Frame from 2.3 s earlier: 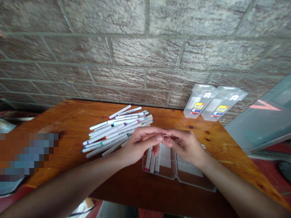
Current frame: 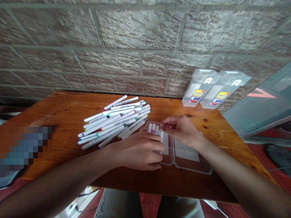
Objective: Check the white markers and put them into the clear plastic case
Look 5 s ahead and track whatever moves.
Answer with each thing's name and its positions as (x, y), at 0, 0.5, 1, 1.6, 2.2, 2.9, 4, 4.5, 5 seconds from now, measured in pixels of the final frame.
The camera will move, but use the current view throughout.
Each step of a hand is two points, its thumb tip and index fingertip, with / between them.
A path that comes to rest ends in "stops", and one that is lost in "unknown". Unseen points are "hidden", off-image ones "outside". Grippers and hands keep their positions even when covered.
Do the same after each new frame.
white marker with gray band: (162, 137) (161, 140) (161, 137) (161, 136) (161, 134) (161, 144) stops
white marker with green band: (96, 116) (96, 116) (96, 116) (96, 116) (96, 116) (96, 116) (88, 74) (82, 42) (170, 106)
left hand: (163, 165)/(154, 160) (162, 166)/(154, 160) (162, 165)/(156, 160) (164, 165)/(158, 161) (166, 166)/(157, 159) (145, 112)/(148, 116) unknown
right hand: (161, 127)/(160, 129) (161, 129)/(160, 131) (161, 130)/(161, 132) (161, 129)/(161, 131) (162, 126)/(161, 128) (167, 117)/(171, 126) (167, 117)/(172, 126) (167, 116)/(171, 125) (181, 103)/(172, 105)

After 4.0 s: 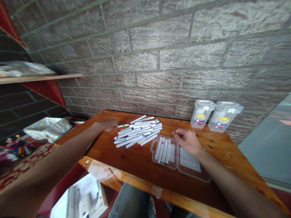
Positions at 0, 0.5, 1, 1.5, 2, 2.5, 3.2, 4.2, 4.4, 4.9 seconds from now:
white marker with green band: (128, 103) (130, 90) (173, 123) (172, 126) (171, 130) (175, 131) (174, 134) stops
right hand: (172, 132)/(177, 140) (173, 131)/(176, 139) (181, 122)/(177, 123) (170, 121)/(172, 127) (170, 132)/(168, 133) (173, 132)/(174, 132) (171, 137)/(173, 135) (173, 134)/(178, 139) (172, 133)/(176, 137) (172, 135)/(173, 135)

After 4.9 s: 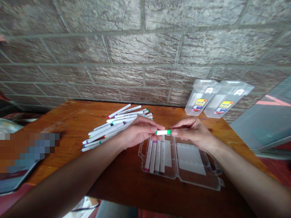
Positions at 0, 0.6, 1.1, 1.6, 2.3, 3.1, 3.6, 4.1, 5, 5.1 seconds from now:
left hand: (158, 130)/(162, 128) (162, 134)/(164, 131) (162, 135)/(165, 127) (161, 130)/(164, 126) (163, 136)/(163, 125) (158, 127)/(161, 127) (158, 128)/(161, 128) (161, 135)/(162, 132) (161, 132)/(163, 126) (160, 129)/(163, 125)
right hand: (170, 133)/(170, 132) (170, 136)/(171, 134) (170, 131)/(176, 136) (170, 132)/(174, 135) (170, 132)/(173, 134) (171, 134)/(171, 133) (171, 133)/(171, 133) (169, 135)/(169, 134) (170, 133)/(173, 134) (170, 133)/(173, 134)

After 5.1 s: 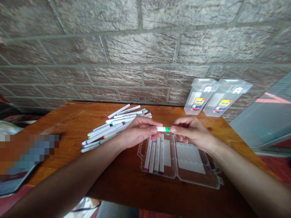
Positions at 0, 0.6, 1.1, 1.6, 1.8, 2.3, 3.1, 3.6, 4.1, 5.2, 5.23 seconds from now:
white marker with green band: (172, 130) (173, 129) (172, 130) (172, 129) (172, 130) (172, 129) (172, 122) stops
left hand: (158, 129)/(161, 125) (159, 131)/(162, 124) (161, 136)/(162, 127) (157, 127)/(162, 125) (156, 124)/(161, 126) (159, 133)/(162, 124) (157, 123)/(159, 119) (154, 120)/(159, 119) (156, 120)/(160, 121) (160, 129)/(161, 120) (160, 129)/(160, 120)
right hand: (168, 132)/(171, 133) (169, 129)/(172, 133) (168, 131)/(172, 133) (170, 130)/(171, 131) (170, 130)/(171, 131) (170, 131)/(171, 131) (174, 121)/(174, 122) (173, 121)/(173, 121) (173, 123)/(173, 122) (174, 121)/(173, 122) (174, 121)/(174, 122)

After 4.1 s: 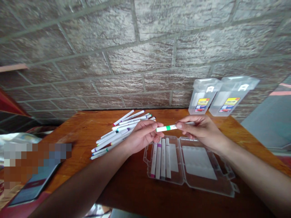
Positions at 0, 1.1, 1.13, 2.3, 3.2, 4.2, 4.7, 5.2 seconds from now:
left hand: (158, 125)/(162, 125) (163, 133)/(163, 124) (163, 133)/(163, 124) (157, 128)/(161, 126) (160, 127)/(161, 124) (162, 127)/(161, 125) (163, 130)/(163, 126) (164, 131)/(163, 129)
right hand: (176, 127)/(176, 125) (176, 125)/(177, 125) (177, 124)/(177, 125) (175, 127)/(177, 128) (173, 127)/(177, 127) (173, 128)/(176, 129) (173, 128)/(175, 130) (172, 129)/(174, 131)

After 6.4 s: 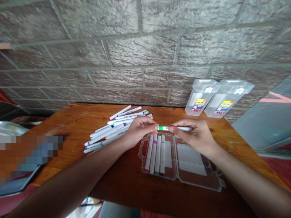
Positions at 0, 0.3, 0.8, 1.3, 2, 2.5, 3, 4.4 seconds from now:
left hand: (160, 127)/(158, 129) (161, 127)/(158, 129) (162, 132)/(159, 128) (161, 128)/(159, 128) (163, 131)/(160, 129) (164, 133)/(160, 130) (166, 136)/(164, 134) (166, 139)/(164, 135)
right hand: (169, 128)/(169, 130) (169, 128)/(169, 130) (170, 128)/(170, 129) (170, 128)/(170, 130) (170, 129)/(170, 130) (168, 130)/(168, 131) (165, 136)/(167, 136) (166, 134)/(166, 138)

